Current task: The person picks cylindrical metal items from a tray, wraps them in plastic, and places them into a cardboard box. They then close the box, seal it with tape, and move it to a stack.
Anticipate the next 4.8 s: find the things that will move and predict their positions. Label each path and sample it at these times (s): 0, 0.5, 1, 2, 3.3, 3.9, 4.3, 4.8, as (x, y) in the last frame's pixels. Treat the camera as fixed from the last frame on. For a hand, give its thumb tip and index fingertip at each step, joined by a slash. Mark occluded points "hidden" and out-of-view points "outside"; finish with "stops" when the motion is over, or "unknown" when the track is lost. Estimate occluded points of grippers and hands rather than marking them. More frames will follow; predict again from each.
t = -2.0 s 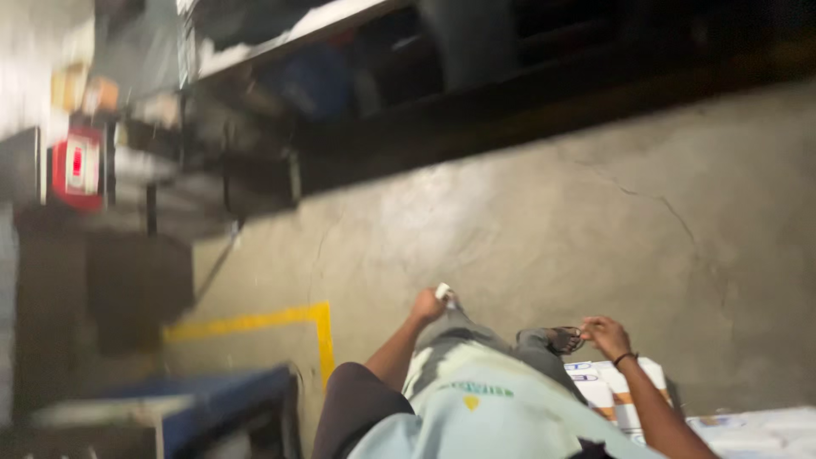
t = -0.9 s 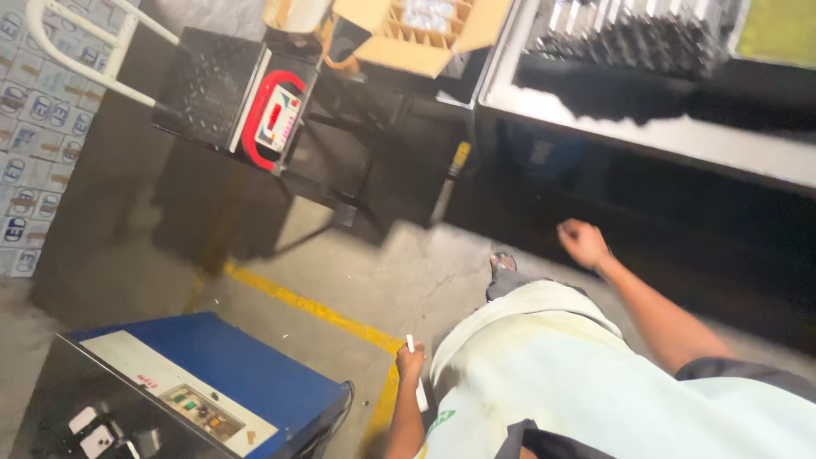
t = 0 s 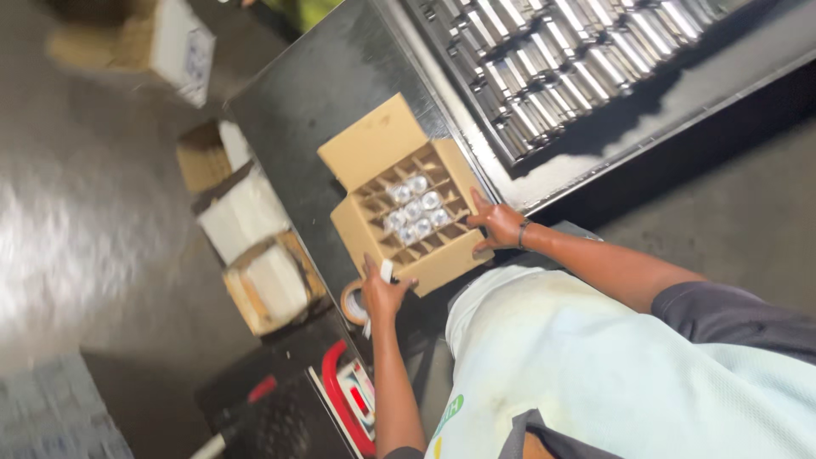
open cardboard box with dividers: (411, 208) (441, 190) (440, 195) stops
bundle of plastic bags: (381, 286) (417, 270) (403, 263) (446, 250) (443, 249) (437, 290) (444, 273) (462, 239)
steel cylinder: hidden hidden hidden hidden hidden (501, 213) (444, 255) (444, 255)
clear plastic bag: hidden hidden hidden hidden (474, 227) (469, 212) (456, 244) (456, 244)
left hand: (413, 284)/(361, 257) (446, 267)/(399, 245) (420, 252)/(418, 243) (426, 227)/(428, 210) (432, 223)/(435, 218) (440, 253)/(427, 250) (439, 251)/(434, 238) (461, 216)/(460, 217)
right hand: (474, 253)/(470, 224) (515, 229)/(506, 209) (501, 229)/(494, 210) (442, 223)/(450, 220) (472, 212)/(463, 211) (503, 223)/(504, 195) (470, 243)/(467, 226) (484, 228)/(465, 192)

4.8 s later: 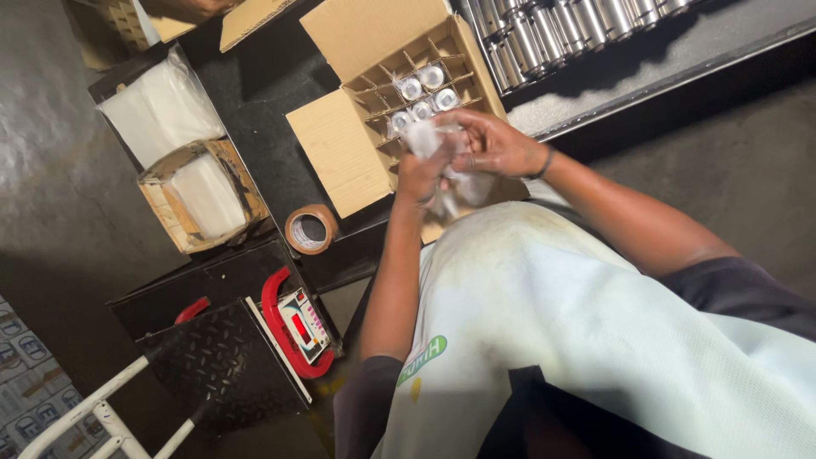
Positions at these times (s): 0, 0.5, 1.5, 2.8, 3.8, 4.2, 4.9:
bundle of plastic bags: (431, 159) (399, 138) (386, 211) (452, 162) (401, 207) (397, 205) (398, 192)
steel cylinder: hidden hidden hidden hidden (450, 165) (427, 166) hidden
clear plastic bag: (456, 166) (413, 119) (427, 158) hidden hidden hidden hidden
clear plastic bag: hidden hidden hidden (421, 140) (435, 161) (422, 168) hidden
left hand: (435, 134)/(433, 136) (410, 133)/(410, 135) (387, 185)/(393, 173) (438, 149)/(446, 146) (396, 183)/(397, 175) (391, 175)/(392, 173) (400, 164)/(400, 150)

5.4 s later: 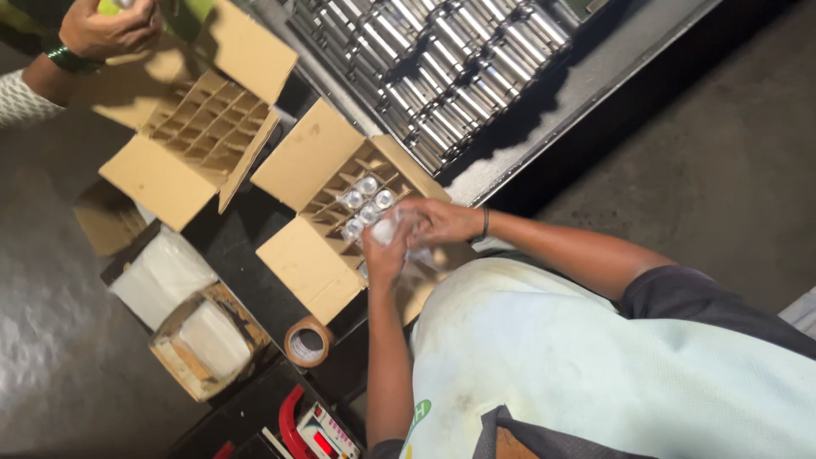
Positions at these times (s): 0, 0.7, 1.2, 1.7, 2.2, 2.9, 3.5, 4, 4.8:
bundle of plastic bags: (386, 233) (376, 235) (421, 236) (387, 276) (394, 248) (388, 221) (435, 219) (402, 263) (413, 237)
steel cylinder: hidden (490, 96) (402, 214) (420, 224) (412, 228) stops
steel cylinder: hidden hidden hidden hidden hidden (501, 79) (411, 203) (430, 207) hidden
clear plastic bag: (413, 250) (400, 219) (390, 218) (415, 225) hidden hidden hidden hidden hidden
clear plastic bag: hidden hidden hidden hidden hidden (400, 205) (398, 205) (426, 212) hidden
left hand: (390, 230)/(387, 225) (390, 222)/(387, 230) (401, 219)/(408, 221) (365, 243)/(373, 249) (383, 233)/(382, 219) (403, 220)/(396, 220) (420, 205)/(419, 203) (383, 230)/(392, 234) (390, 220)/(386, 207)
right hand: (411, 237)/(395, 214) (470, 123)/(481, 105) (421, 223)/(415, 202) (422, 239)/(414, 216) (408, 229)/(415, 213) (484, 144)/(500, 111) (444, 206)/(437, 191) (440, 219)/(427, 206) (401, 211)/(408, 204)

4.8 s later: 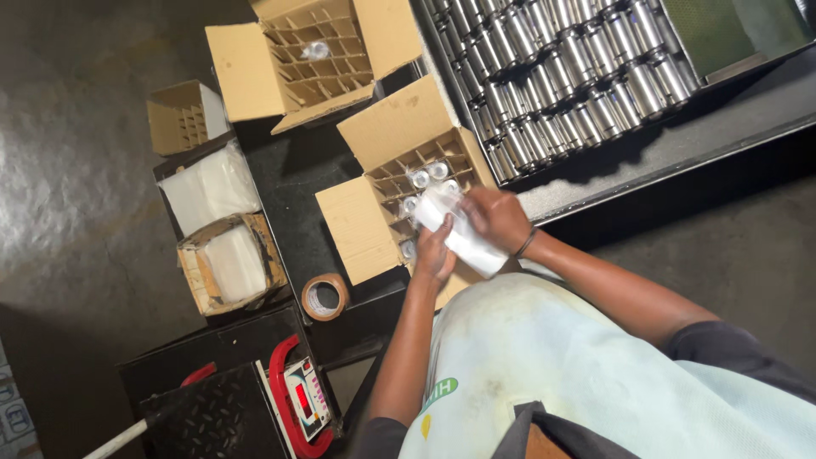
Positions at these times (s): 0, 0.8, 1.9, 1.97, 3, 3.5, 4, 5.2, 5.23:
bundle of plastic bags: (459, 236) (446, 212) (426, 261) (425, 262) (461, 218) (457, 217) (488, 227) (439, 238) (440, 235)
steel cylinder: hidden (622, 103) (468, 202) (468, 202) (472, 180) stops
steel cylinder: hidden hidden hidden hidden hidden (604, 121) (467, 201) (479, 198) (479, 198)
clear plastic bag: (446, 207) (471, 198) (464, 205) (464, 205) hidden hidden hidden hidden hidden
clear plastic bag: hidden hidden hidden hidden (495, 255) (484, 205) (456, 194) hidden hidden
left hand: (442, 212)/(442, 199) (457, 210)/(451, 212) (418, 224)/(423, 230) (419, 225)/(422, 231) (481, 214)/(476, 214) (473, 214)/(464, 218) (479, 214)/(482, 210) (431, 222)/(430, 210) (431, 220)/(432, 209)
right hand: (460, 207)/(468, 202) (585, 135)/(612, 117) (483, 214)/(475, 208) (480, 207)/(472, 201) (490, 228)/(484, 194) (573, 144)/(596, 135) (496, 213)/(491, 193) (449, 211)/(451, 203) (449, 216)/(454, 210)

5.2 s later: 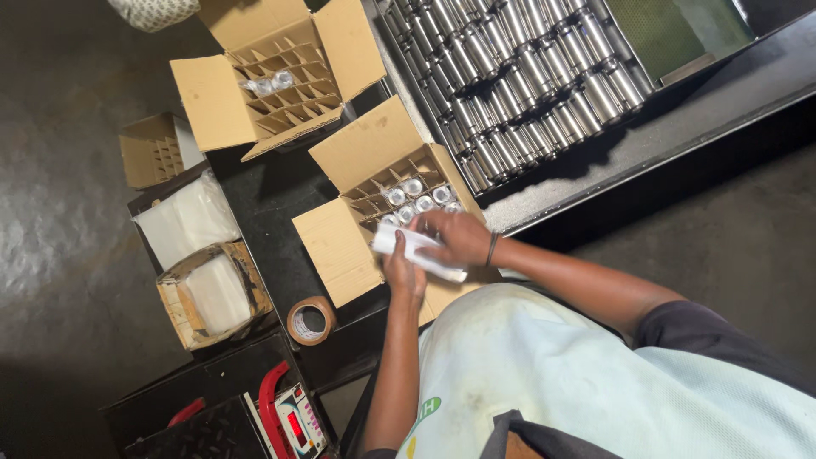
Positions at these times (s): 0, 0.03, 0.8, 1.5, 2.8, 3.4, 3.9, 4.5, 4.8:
bundle of plastic bags: (418, 252) (419, 249) (403, 232) (443, 243) (404, 273) (417, 269) (373, 248) (398, 237) (423, 252)
steel cylinder: hidden hidden (556, 64) (453, 230) hidden hidden (389, 246) stops
steel cylinder: hidden hidden hidden hidden hidden hidden (491, 94) (462, 192) (432, 224)
clear plastic bag: hidden hidden (420, 205) (421, 233) hidden hidden hidden hidden hidden
clear plastic bag: hidden hidden hidden hidden hidden (444, 226) (396, 226) (405, 213) (403, 224)
left hand: (409, 236)/(407, 225) (409, 234)/(409, 223) (415, 225)/(413, 228) (447, 242)/(451, 242) (383, 258)/(383, 242) (428, 222)/(429, 215) (388, 233)/(389, 243) (410, 228)/(407, 234) (440, 241)/(440, 234)
right hand: (425, 225)/(427, 216) (426, 230)/(430, 223) (527, 101)/(546, 86) (467, 234)/(454, 216) (395, 256)/(399, 247) (453, 210)/(457, 213) (461, 122)/(480, 90) (478, 163)/(470, 188) (450, 226)/(444, 212)

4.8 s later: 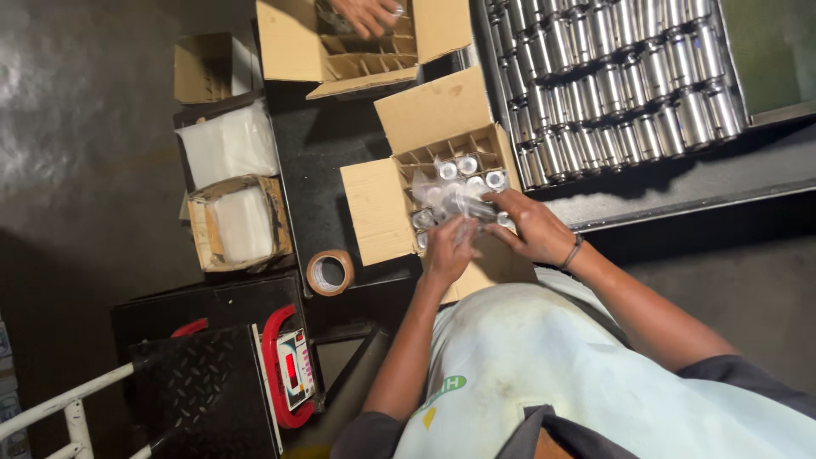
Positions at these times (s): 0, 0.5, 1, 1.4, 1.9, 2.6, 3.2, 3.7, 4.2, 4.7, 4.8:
bundle of plastic bags: (462, 233) (420, 266) (415, 257) hidden hidden hidden hidden hidden hidden hidden hidden
steel cylinder: (477, 208) (421, 204) stops
steel cylinder: hidden hidden hidden hidden hidden (572, 131) (461, 208) (412, 179) stops
clear plastic bag: (449, 200) (415, 201) hidden hidden hidden hidden hidden hidden hidden hidden hidden
clear plastic bag: hidden hidden hidden (443, 218) (450, 188) (487, 195) (443, 205) (406, 184) (413, 183) stops
left hand: (482, 227)/(484, 219) (396, 228)/(404, 237) (403, 232)/(403, 228) (441, 212)/(439, 222) (438, 210)/(431, 222) (455, 209)/(445, 220) (458, 225)/(462, 235) (374, 240)/(383, 247) (392, 251)/(399, 254) (411, 176)/(402, 166) (412, 175)/(407, 176)
right hand: (496, 214)/(492, 199) (429, 207)/(421, 183) (414, 210)/(407, 191) (468, 221)/(468, 193) (545, 125)/(570, 100) (561, 121)/(564, 141) (480, 227)/(472, 201) (408, 195)/(401, 176) (404, 187)/(387, 166) (523, 200)/(526, 189) (519, 210)/(519, 199)

